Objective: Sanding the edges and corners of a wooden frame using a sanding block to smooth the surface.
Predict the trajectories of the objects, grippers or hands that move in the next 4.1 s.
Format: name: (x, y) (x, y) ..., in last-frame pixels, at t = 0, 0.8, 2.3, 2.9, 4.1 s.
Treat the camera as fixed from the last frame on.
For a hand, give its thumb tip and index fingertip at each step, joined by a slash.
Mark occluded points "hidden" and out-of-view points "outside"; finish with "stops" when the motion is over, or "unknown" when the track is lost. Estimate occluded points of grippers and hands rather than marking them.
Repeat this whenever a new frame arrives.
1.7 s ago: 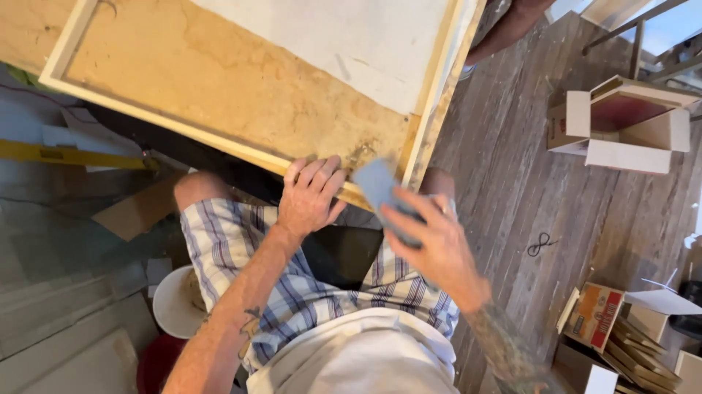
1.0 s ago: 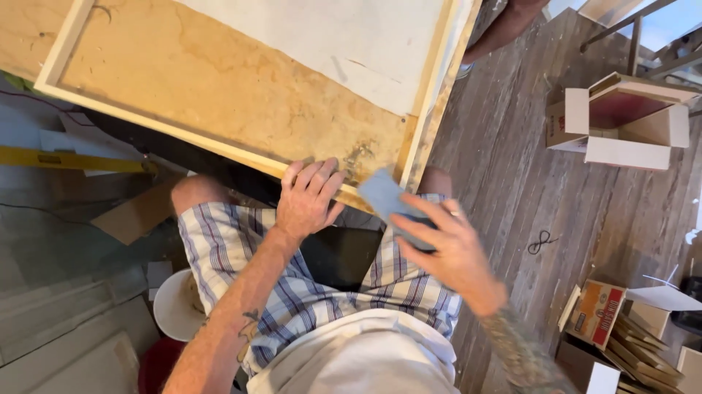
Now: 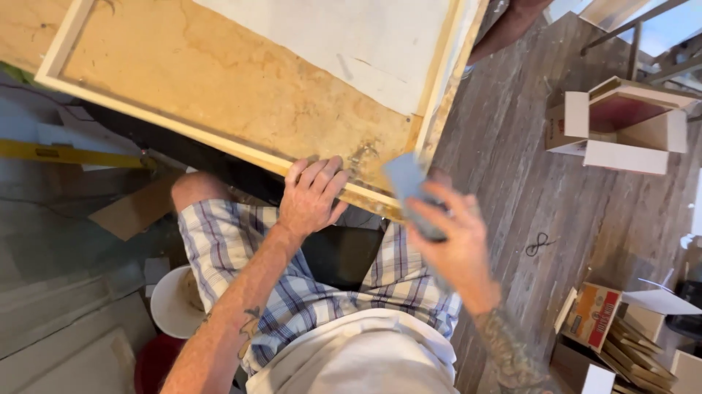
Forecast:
blue-grey sanding block: (419, 202) (391, 208) (510, 276) (495, 274) (531, 265)
light wooden rectangular frame: (222, 140) (215, 140) (269, 154) (274, 157) (438, 169)
left hand: (353, 190)/(347, 168) (350, 192)/(345, 168) (449, 269)/(461, 260) (402, 233)/(403, 197) (415, 188)/(442, 176)
right hand: (401, 217)/(401, 199) (388, 224)/(385, 204) (502, 284)/(514, 268) (489, 281)/(498, 262) (525, 301)/(522, 283)

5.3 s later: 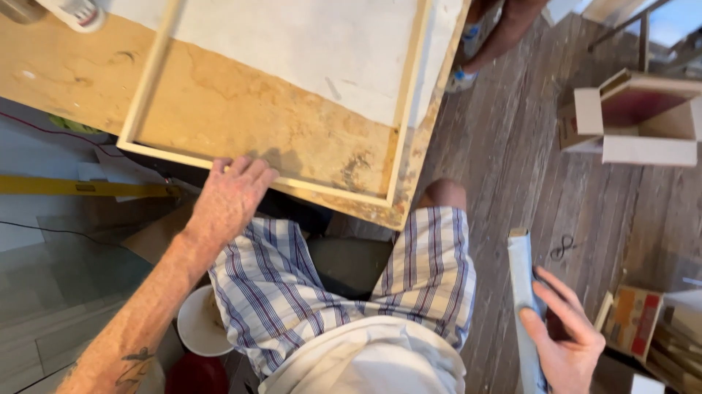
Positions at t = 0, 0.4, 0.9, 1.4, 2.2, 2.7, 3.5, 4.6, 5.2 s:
blue-grey sanding block: (528, 310) (500, 292) (404, 199) (376, 206) (369, 191) (386, 181) (373, 206) (373, 179) (376, 176)
light wooden rectangular frame: (254, 175) (254, 173) (245, 175) (235, 171) stops
left hand: (246, 192)/(272, 176) (366, 210)/(392, 198) (354, 218)/(337, 175) (329, 188)/(332, 181) (341, 198)/(336, 178) stops
right hand: (523, 312)/(535, 283) (521, 280)/(507, 257) (394, 223)/(399, 200) (372, 223)/(366, 206) (367, 212)/(361, 195) (378, 209)/(374, 191) (368, 225)/(361, 208) (370, 207)/(366, 188) (370, 203)/(367, 187)

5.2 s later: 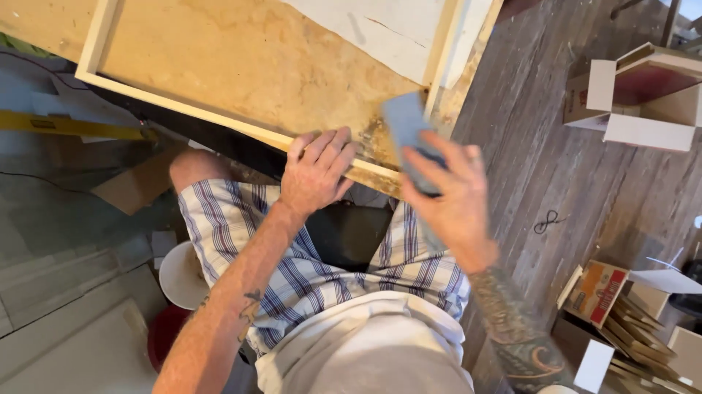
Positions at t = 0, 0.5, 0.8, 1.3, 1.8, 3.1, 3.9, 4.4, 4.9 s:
blue-grey sanding block: (416, 148) (417, 178) (411, 178) (406, 160) (429, 170) (430, 154) (409, 190) (408, 158) (432, 171)
right hand: (404, 178)/(405, 160) (407, 199)/(403, 182) (403, 200)/(399, 182) (401, 187)/(399, 168) (415, 195)/(410, 176) (413, 186)/(413, 168) (409, 210)/(403, 193) (407, 188)/(403, 169) (416, 197)/(413, 179)

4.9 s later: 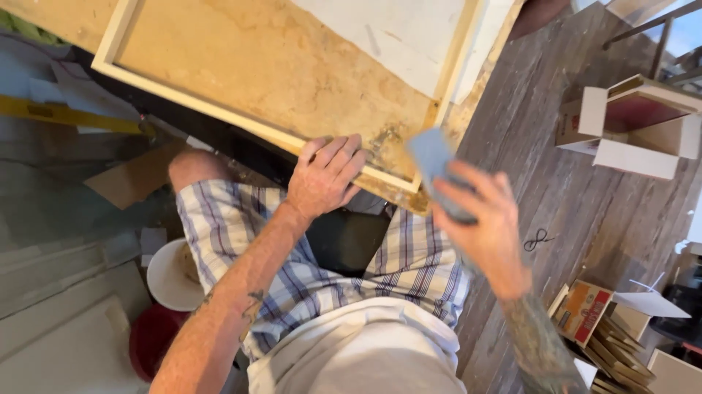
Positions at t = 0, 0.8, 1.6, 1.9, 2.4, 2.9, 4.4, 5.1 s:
blue-grey sanding block: (442, 177) (401, 177) (438, 163) (438, 170) (407, 182) (419, 161) (426, 159) (402, 177)
right hand: (425, 201)/(424, 184) (398, 200)/(398, 180) (420, 195)/(422, 177) (421, 198)/(421, 181) (403, 201)/(401, 184) (415, 189)/(413, 171) (419, 187)/(418, 171) (394, 196)/(396, 178)

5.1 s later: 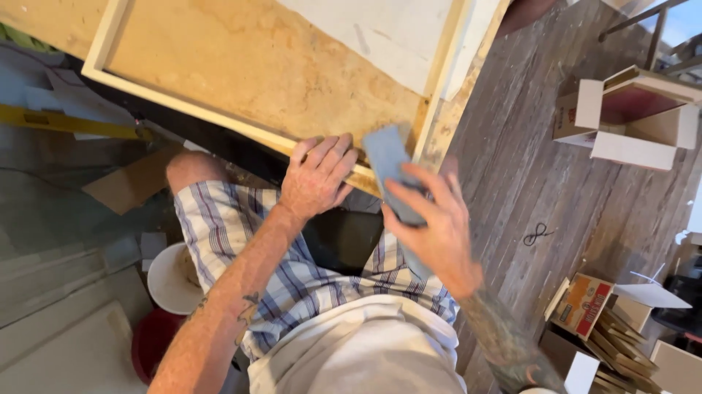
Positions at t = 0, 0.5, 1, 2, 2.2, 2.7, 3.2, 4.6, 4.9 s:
blue-grey sanding block: (396, 178) (418, 163) (534, 255) (520, 247) (516, 251) (513, 253) (409, 188) (390, 166) (393, 166)
light wooden rectangular frame: (244, 129) (246, 127) (256, 133) (275, 135) (273, 136) (263, 135) (244, 132) (237, 130) (236, 132)
left hand: (363, 174)/(357, 150) (362, 186)/(360, 148) (425, 230)/(426, 196) (403, 212)/(406, 183) (407, 212)/(419, 179) (404, 234)/(417, 202) (379, 198)/(371, 171) stops
right hand: (389, 197)/(390, 179) (411, 195)/(413, 179) (528, 250)/(542, 236) (539, 241)/(509, 220) (536, 243)/(503, 218) (534, 256)/(503, 225) (408, 221)/(405, 198) (393, 207)/(389, 182) (394, 206)/(391, 182)

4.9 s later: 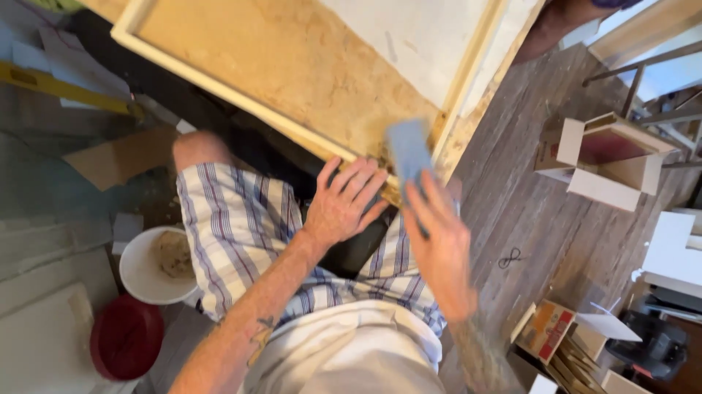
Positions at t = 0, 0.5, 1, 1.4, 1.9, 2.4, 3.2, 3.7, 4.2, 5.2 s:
blue-grey sanding block: (414, 166) (437, 158) (431, 179) (449, 156) (434, 184) (423, 162) (453, 165) (421, 180) (443, 153) (415, 179)
right hand: (409, 205)/(410, 182) (420, 200)/(423, 177) (420, 214)/(421, 192) (433, 201)/(435, 177) (427, 216)/(426, 193) (420, 203)/(419, 180) (440, 206)/(437, 184) (424, 216)/(420, 195) (431, 195)/(433, 175) (418, 211)/(416, 193)

